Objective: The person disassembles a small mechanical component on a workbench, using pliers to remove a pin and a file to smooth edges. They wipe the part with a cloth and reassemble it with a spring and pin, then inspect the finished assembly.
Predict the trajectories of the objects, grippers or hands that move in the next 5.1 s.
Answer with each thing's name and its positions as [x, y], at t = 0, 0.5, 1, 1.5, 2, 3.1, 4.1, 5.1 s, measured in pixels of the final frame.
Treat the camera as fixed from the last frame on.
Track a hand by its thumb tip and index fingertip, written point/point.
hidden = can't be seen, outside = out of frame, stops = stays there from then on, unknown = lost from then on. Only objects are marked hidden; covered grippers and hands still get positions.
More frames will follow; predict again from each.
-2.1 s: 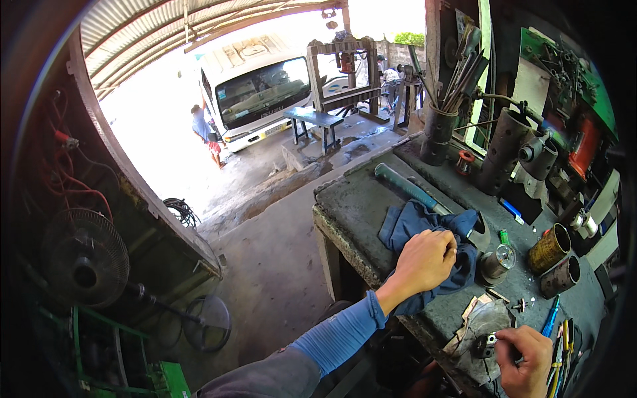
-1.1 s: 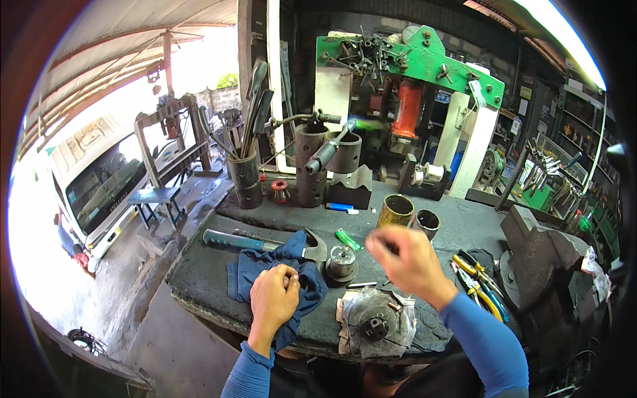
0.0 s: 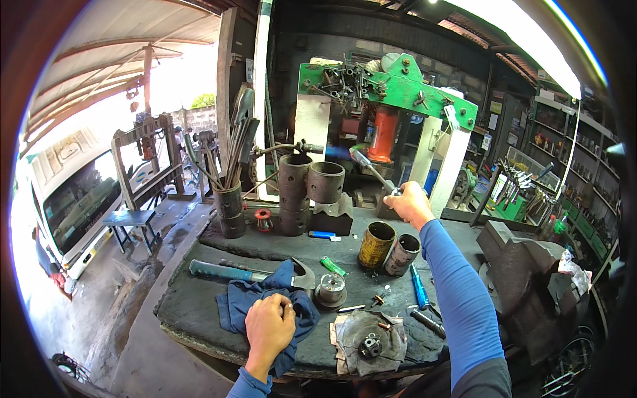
soldering iron with a black handle: [379, 177] [412, 192] [402, 220] [401, 222] [433, 205] [320, 175] [316, 184] [316, 184]
left hand: [290, 307]/[288, 308] [290, 308]/[287, 307] [294, 307]/[290, 308] [294, 307]/[291, 308] [297, 306]/[293, 308] [301, 302]/[297, 302] [353, 315]/[348, 302] [381, 317]/[406, 280]
right hand: [388, 199]/[397, 198] [439, 206]/[445, 193] [417, 214]/[416, 210] [418, 215]/[418, 208] [461, 218]/[466, 218] [310, 168]/[312, 171] [363, 320]/[356, 315] [399, 326]/[372, 286]

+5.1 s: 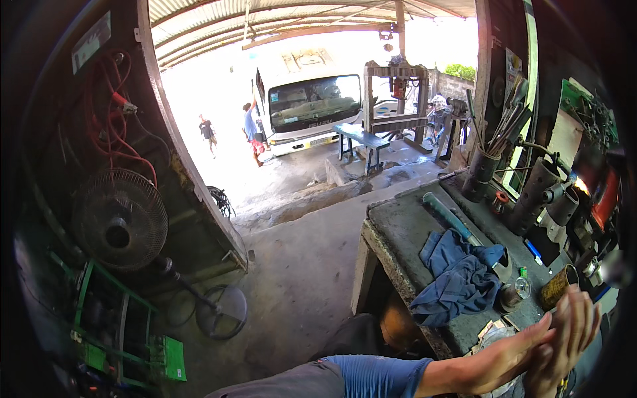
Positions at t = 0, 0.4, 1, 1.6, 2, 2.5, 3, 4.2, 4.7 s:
left hand: [548, 325]/[570, 320] [512, 263]/[527, 278] [472, 278]/[479, 254] [463, 311]/[467, 295] [469, 233]/[500, 240] [467, 245]/[499, 253] [472, 252]/[499, 260] [475, 264]/[523, 297] [475, 271]/[528, 302]
right hand: [549, 344]/[557, 298] [552, 325]/[552, 315] [524, 337]/[530, 327] [517, 341]/[523, 331] [515, 343]/[519, 333] [503, 349]/[508, 338] [498, 349]/[501, 341] [492, 360]/[506, 340] [491, 364]/[507, 345]

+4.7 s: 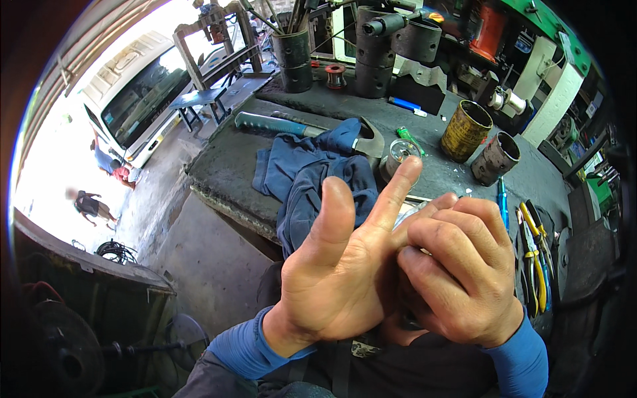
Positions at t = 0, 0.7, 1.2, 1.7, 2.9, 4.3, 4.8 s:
left hand: [283, 181]/[419, 171] [331, 179]/[428, 190] [280, 188]/[399, 176] [270, 195]/[383, 169] [239, 179]/[358, 138] [360, 164]/[358, 199] [356, 165]/[359, 196]
right hand: [410, 283]/[413, 255] [418, 281]/[415, 260] [430, 262]/[427, 246] [427, 266]/[430, 249] [439, 233]/[444, 207] [422, 255]/[412, 243] [413, 261]/[404, 250]

